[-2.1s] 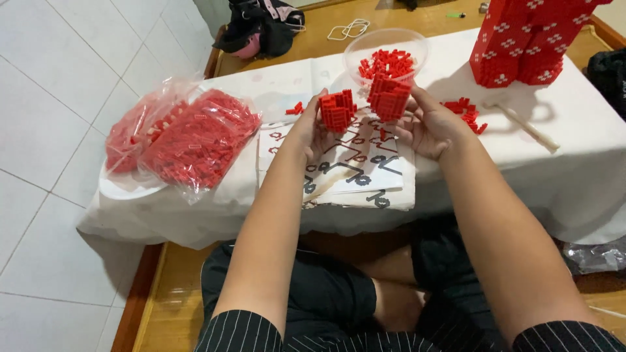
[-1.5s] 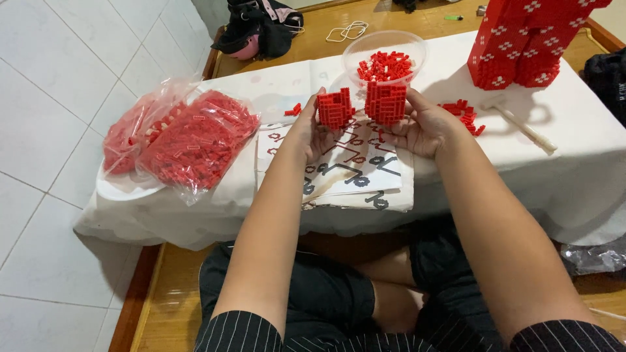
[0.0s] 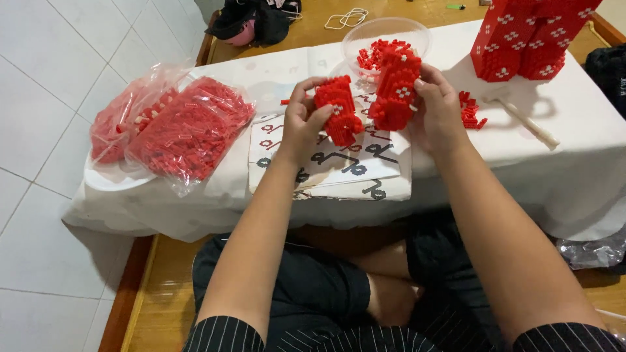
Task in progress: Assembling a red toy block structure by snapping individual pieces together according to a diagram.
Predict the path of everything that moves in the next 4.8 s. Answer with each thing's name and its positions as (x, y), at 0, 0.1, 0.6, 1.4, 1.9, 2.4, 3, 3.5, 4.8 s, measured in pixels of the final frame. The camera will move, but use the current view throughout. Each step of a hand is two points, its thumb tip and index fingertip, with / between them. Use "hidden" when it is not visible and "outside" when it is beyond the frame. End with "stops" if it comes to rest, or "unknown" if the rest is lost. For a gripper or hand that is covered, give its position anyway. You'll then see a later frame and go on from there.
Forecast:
taller red block assembly with white flowers: (395, 91) (393, 85) (380, 98) (382, 99) stops
left hand: (331, 107)/(327, 83) (336, 114)/(335, 80) (334, 116)/(331, 86) (333, 118)/(333, 89) (335, 120)/(335, 91) (333, 117)/(337, 91) (326, 110)/(331, 87) (336, 114)/(336, 92) (327, 97)/(334, 99)
right hand: (416, 85)/(411, 63) (414, 87)/(410, 62) (400, 97)/(394, 68) (402, 100)/(394, 74) (395, 103)/(395, 74) (396, 105)/(396, 75) (422, 88)/(400, 74) (402, 109)/(395, 76) (401, 88)/(396, 82)

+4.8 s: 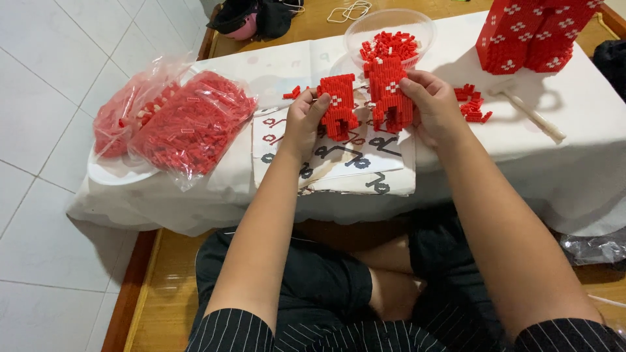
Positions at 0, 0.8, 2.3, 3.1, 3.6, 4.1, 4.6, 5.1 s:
shorter red block assembly with white flower: (337, 106) (339, 104) (302, 87) (308, 90) (309, 91) (310, 91) (316, 89) (317, 89)
left hand: (328, 90)/(336, 92) (330, 90)/(334, 87) (296, 85)/(301, 84) (301, 94)/(308, 84) (301, 98)/(310, 86) (308, 103)/(311, 84) (309, 109)/(308, 85) (302, 99)/(310, 83)

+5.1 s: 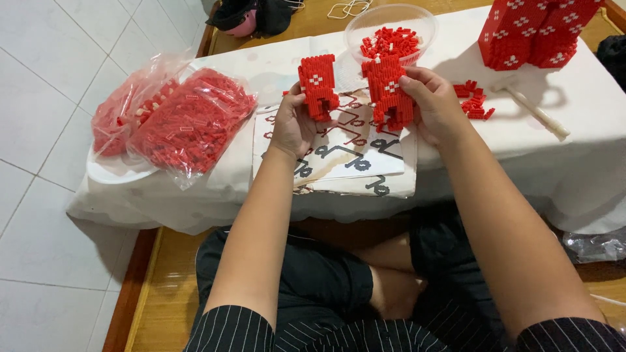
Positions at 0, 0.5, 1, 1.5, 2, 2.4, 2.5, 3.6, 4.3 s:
left hand: (303, 96)/(310, 80) (302, 100)/(312, 82) (302, 103)/(313, 80) (302, 103)/(312, 80) (303, 99)/(314, 80) (300, 95)/(316, 81) (301, 91)/(318, 84) (300, 88)/(316, 77) (296, 83)/(321, 77)

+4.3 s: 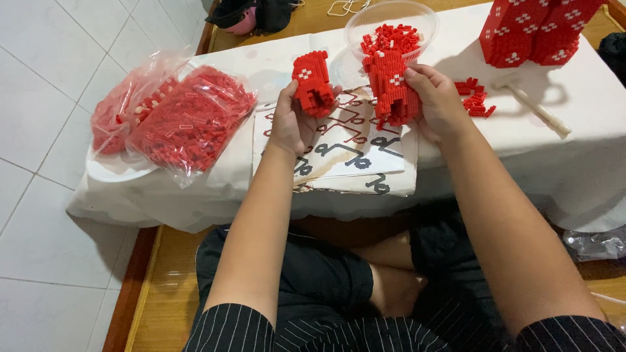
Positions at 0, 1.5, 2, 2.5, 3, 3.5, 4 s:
shorter red block assembly with white flower: (313, 84) (319, 86) (311, 83) (313, 83) (298, 86) (306, 106) (298, 101)
left hand: (295, 81)/(321, 75) (305, 79)/(300, 61) (304, 90)/(287, 70) (306, 66)/(292, 63) (275, 58)/(286, 69) (279, 86)/(315, 79) (292, 80)/(293, 93)

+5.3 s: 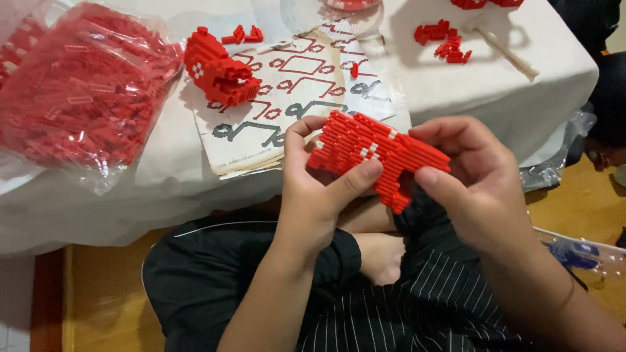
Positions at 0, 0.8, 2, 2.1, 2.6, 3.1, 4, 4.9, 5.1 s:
taller red block assembly with white flowers: (367, 154) (375, 209) (345, 218) (344, 217) (363, 212) (380, 226) (386, 238) (394, 233) (385, 210)
small wedge-shaped red block chunk: (426, 156) (412, 195) (453, 122) (445, 89) (417, 74) stops
thin flat red block layer: hidden hidden hidden hidden hidden hidden (411, 219) (466, 198) (488, 166)
left hand: (373, 167)/(328, 124) (393, 213)/(390, 190) (314, 204)/(359, 173) (310, 202)/(358, 172) (347, 188)/(378, 173) (383, 205)/(396, 187) (405, 222)/(411, 205) (405, 223)/(413, 196) (414, 247)/(395, 173)
right hand: (419, 168)/(417, 136) (406, 204)/(402, 187) (481, 109)/(451, 113) (440, 97)/(455, 79) (400, 79)/(412, 49) (393, 210)/(401, 190) (408, 237)/(409, 205) (480, 209)/(445, 177) (513, 153)/(475, 137)

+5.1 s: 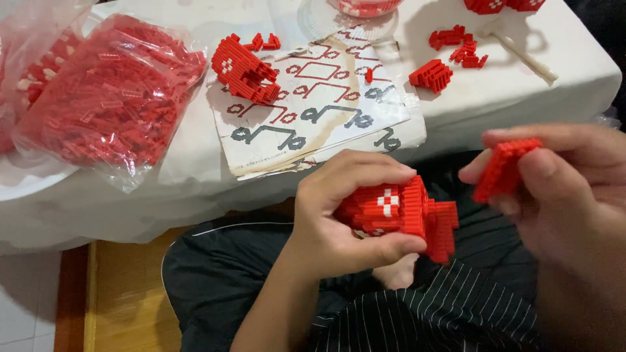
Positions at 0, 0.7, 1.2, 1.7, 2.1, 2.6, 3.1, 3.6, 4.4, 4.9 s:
taller red block assembly with white flowers: (396, 212) (394, 213) (400, 214) (399, 217) (394, 206) (395, 214) (398, 223) (399, 224) (393, 237) (393, 238)
thin flat red block layer: (503, 168) (449, 196) (427, 197) (425, 201) (424, 197) (424, 203) (432, 218) (429, 219) (427, 237) (424, 238)
left hand: (426, 249)/(406, 175) (434, 249)/(400, 188) (437, 242)/(411, 184) (440, 240)/(411, 188) (427, 224)/(409, 172) (418, 222)/(412, 187) (427, 259)/(421, 190) (428, 260)/(421, 190) (436, 284)/(420, 199) (438, 291)/(420, 203)
right hand: (528, 155)/(489, 138) (457, 210)/(458, 192) (431, 224)/(426, 175) (436, 230)/(426, 195) (442, 202)/(409, 178) (435, 219)/(415, 192) (434, 246)/(429, 203) (432, 241)/(426, 206) (442, 269)/(439, 210) (430, 270)/(430, 222)

